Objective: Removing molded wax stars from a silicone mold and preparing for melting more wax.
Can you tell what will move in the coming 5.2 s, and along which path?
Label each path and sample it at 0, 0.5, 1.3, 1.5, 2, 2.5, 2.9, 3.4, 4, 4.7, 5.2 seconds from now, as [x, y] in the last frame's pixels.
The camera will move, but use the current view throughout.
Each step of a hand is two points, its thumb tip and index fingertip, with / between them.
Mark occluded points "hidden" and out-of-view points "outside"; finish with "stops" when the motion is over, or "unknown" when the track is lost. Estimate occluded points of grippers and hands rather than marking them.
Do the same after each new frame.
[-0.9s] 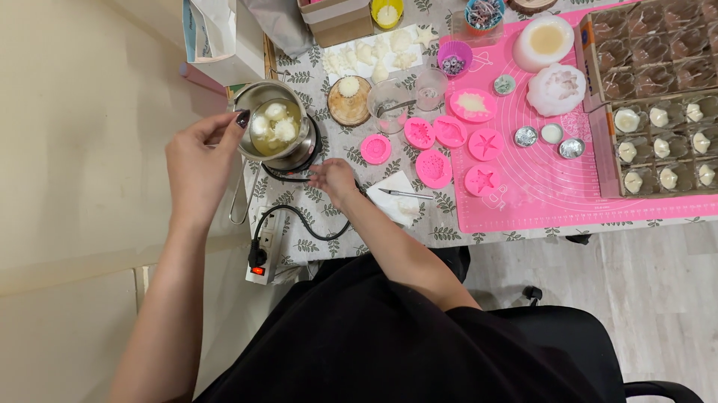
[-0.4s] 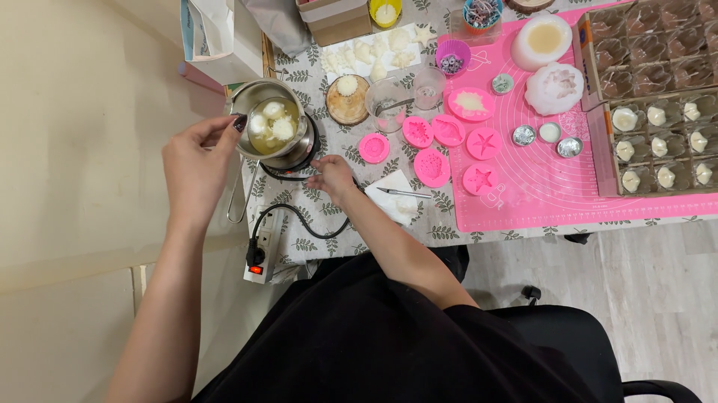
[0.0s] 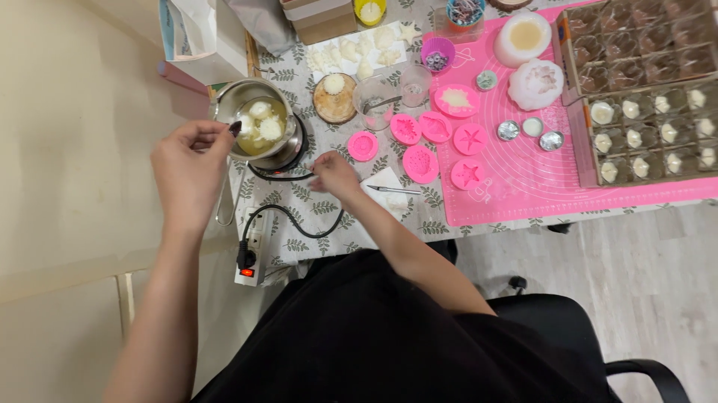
white paper tissue: [386, 194] [386, 194] [386, 194] [386, 194] [386, 194] [386, 191] [513, 180] [628, 178] [650, 172] [637, 197] [678, 188]
slim metal craft tool: [394, 189] [394, 189] [391, 200] [391, 201] [395, 198] [407, 202] [582, 200] outside outside hidden hidden
left hand: [229, 133]/[228, 130] [375, 213]/[379, 218] [257, 204]/[244, 200] [257, 208]/[244, 204] [306, 217]/[277, 193] [376, 194]/[394, 209] [530, 180]/[537, 193] [648, 180]/[657, 192] [706, 164]/[697, 166] [690, 179]/[684, 178] [592, 166]/[595, 153]
right hand: [316, 167]/[317, 162] [405, 205]/[408, 196] [395, 210]/[397, 198] [396, 210]/[398, 199] [390, 216]/[397, 193] [403, 210]/[408, 201] [570, 203]/[570, 201] outside/[712, 172] outside [715, 189]/[698, 175] outside

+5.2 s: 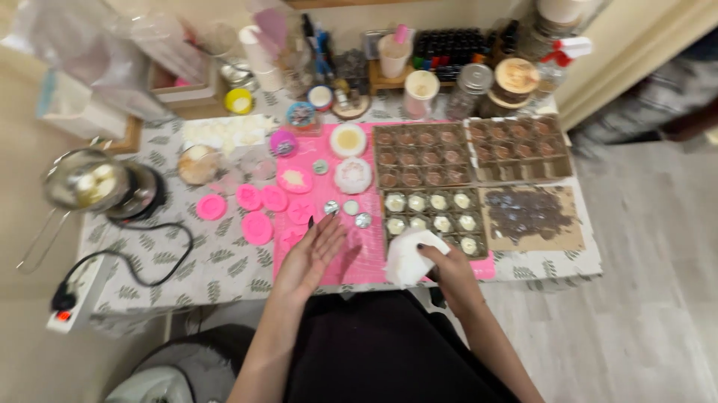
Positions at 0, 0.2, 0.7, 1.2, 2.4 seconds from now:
white paper tissue: [412, 256] [406, 262] [425, 262] [341, 235] [273, 231]
left hand: [312, 225]/[332, 218] [300, 220]/[329, 211] [254, 222]/[288, 212] [98, 226]/[140, 206] [23, 154]/[27, 141]
right hand: [423, 249]/[415, 242] [416, 253]/[409, 248] [426, 247]/[420, 241] [322, 224]/[319, 217] [240, 211]/[241, 207]

